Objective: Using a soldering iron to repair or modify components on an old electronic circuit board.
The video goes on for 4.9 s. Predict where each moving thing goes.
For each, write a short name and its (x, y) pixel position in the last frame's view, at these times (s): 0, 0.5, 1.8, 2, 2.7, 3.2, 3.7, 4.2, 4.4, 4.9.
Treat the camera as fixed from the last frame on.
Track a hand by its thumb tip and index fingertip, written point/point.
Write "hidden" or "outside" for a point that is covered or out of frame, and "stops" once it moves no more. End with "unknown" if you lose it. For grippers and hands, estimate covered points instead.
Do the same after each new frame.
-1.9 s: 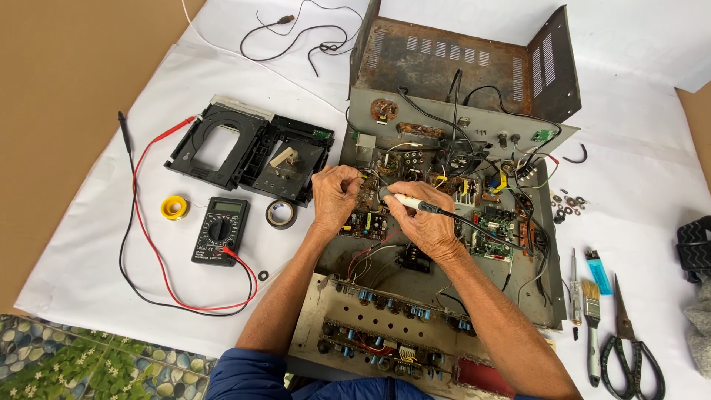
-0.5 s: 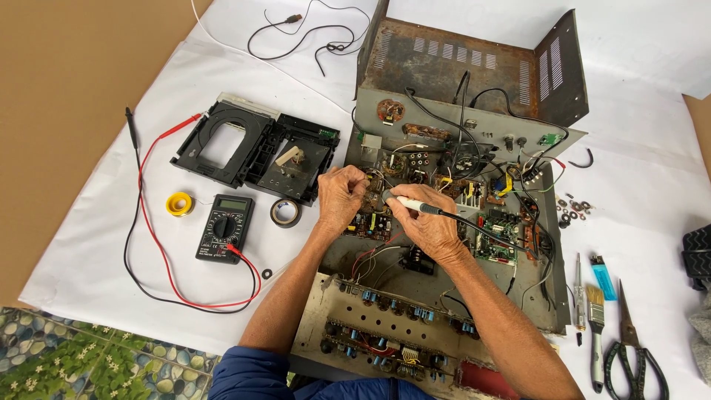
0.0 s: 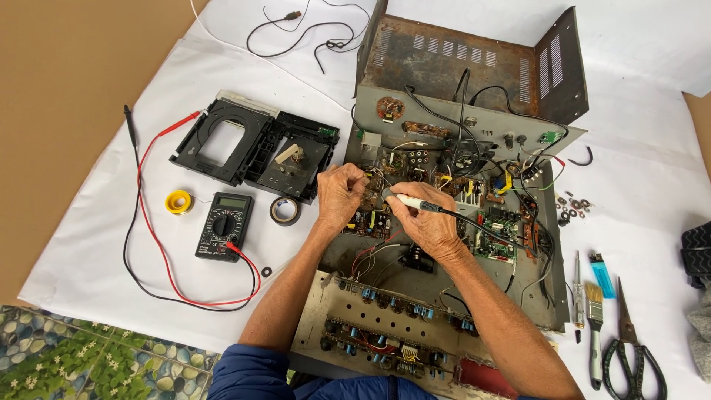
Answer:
white and grey soldering iron: (405, 200) (406, 200) (406, 198) (407, 198) (408, 196) (409, 195) (416, 193) (421, 193) (424, 190) (429, 185)
left hand: (365, 178)/(362, 185) (363, 178)/(361, 183) (362, 178)/(360, 182) (361, 176)/(361, 181) (363, 175)/(362, 180) (364, 173)/(361, 180) (363, 170)/(360, 179) (358, 156)/(358, 170) (359, 154)/(358, 165) (362, 158)/(356, 163)
right hand: (376, 190)/(394, 181) (378, 188)/(394, 180) (383, 182)/(398, 175) (384, 180)/(399, 172) (393, 173)/(406, 167) (396, 171)/(409, 165) (403, 170)/(415, 165) (407, 171)/(418, 166) (409, 168)/(419, 164) (406, 176)/(411, 167)

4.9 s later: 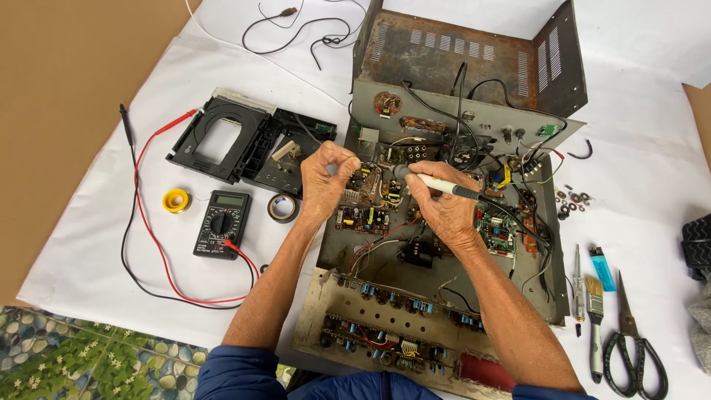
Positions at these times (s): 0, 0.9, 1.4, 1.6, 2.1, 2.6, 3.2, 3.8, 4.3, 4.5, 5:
white and grey soldering iron: (428, 180) (415, 188) (412, 189) (412, 189) (408, 191) (408, 192) stops
thin silver solder wire: (314, 137) hidden hidden hidden hidden (348, 155) (345, 158) (346, 160) hidden hidden hidden
left hand: (361, 154)/(355, 159) (362, 178)/(355, 180) (362, 182)/(356, 184) (361, 182)/(354, 184) (354, 184)/(348, 182) (351, 184)/(345, 182) stops
right hand: (405, 171)/(410, 162) (395, 171)/(403, 173) (382, 175)/(398, 178) (379, 175)/(397, 179) (380, 183)/(398, 190) (382, 190)/(390, 181) (384, 184)/(398, 172) (392, 197)/(396, 192) (376, 194)/(390, 187) (378, 196)/(393, 180) (381, 192)/(386, 187)

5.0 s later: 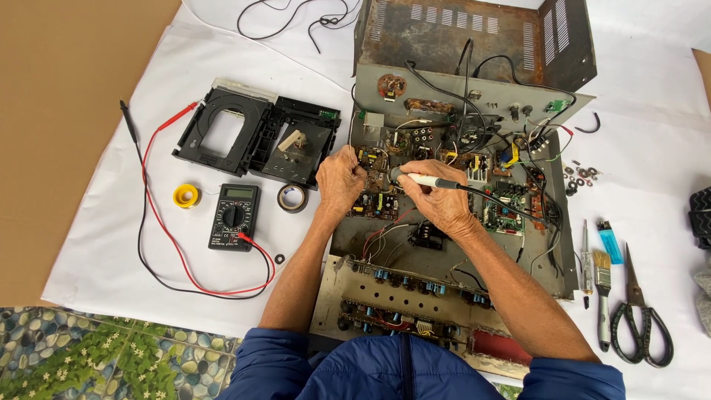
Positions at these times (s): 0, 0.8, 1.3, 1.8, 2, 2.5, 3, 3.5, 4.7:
right hand: (392, 175)/(397, 170) (379, 172)/(400, 171) (390, 164)/(404, 160) (389, 185)/(399, 167) (394, 173)/(402, 165) (388, 193)/(398, 180) (393, 188)/(400, 175) (387, 177)/(401, 167) (402, 155)/(413, 157)

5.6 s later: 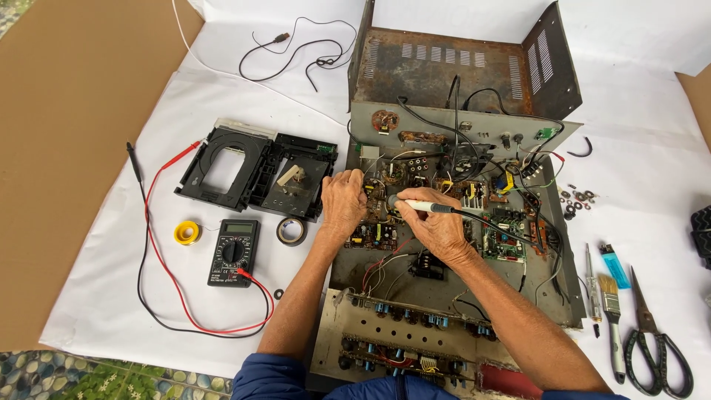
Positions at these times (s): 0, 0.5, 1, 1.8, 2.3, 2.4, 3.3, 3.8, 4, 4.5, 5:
right hand: (389, 209)/(400, 188) (392, 203)/(402, 187) (395, 196)/(403, 187) (399, 200)/(402, 195) (396, 195)/(409, 186) (396, 196)/(408, 186) (397, 208)/(408, 181) (398, 212)/(404, 184) (397, 213)/(401, 193) (390, 207)/(403, 192) (392, 198)/(407, 194)

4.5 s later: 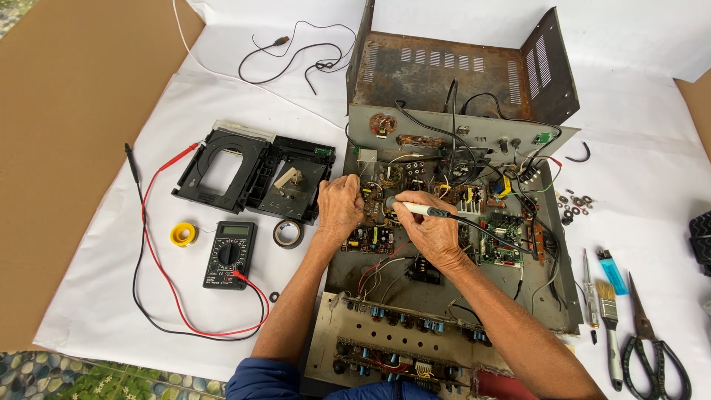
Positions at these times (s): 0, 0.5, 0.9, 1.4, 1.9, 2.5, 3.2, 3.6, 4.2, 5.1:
white and grey soldering iron: (411, 208) (411, 206) (411, 205) (409, 207) (410, 206) (413, 200) (416, 202) (421, 202) (465, 172) (412, 196)
right hand: (386, 211)/(399, 196) (388, 203)/(403, 198) (396, 204)/(406, 191) (395, 205)/(398, 195) (398, 199)/(404, 194) (396, 199)/(399, 193) (399, 201)/(399, 192) (404, 204)/(403, 192) (443, 172)/(447, 160) (401, 199)/(404, 188)

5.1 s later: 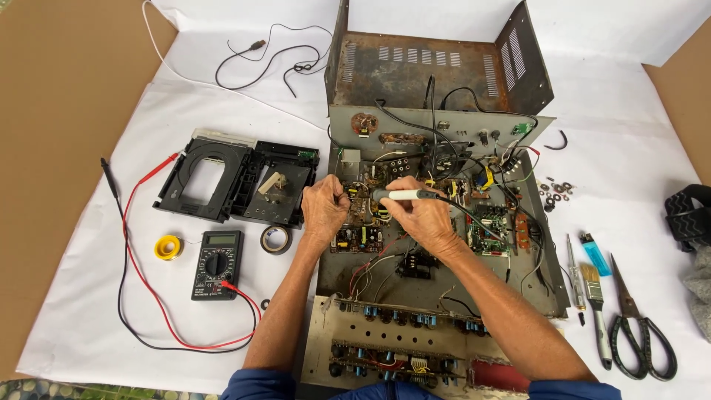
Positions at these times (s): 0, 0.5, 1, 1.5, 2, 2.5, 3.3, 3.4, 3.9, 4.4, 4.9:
white and grey soldering iron: (398, 194) (400, 197) (398, 197) (401, 197) (404, 195) (401, 197) (409, 193) (414, 192) (419, 189) (427, 184) (437, 184)
right hand: (386, 198)/(389, 187) (387, 197)/(391, 188) (384, 198)/(388, 188) (388, 198)/(391, 188) (386, 197)/(392, 185) (388, 197)/(392, 189) (392, 196)/(394, 184) (398, 195)/(397, 184) (401, 186)/(402, 175) (417, 180)/(414, 164) (419, 184)/(418, 172)

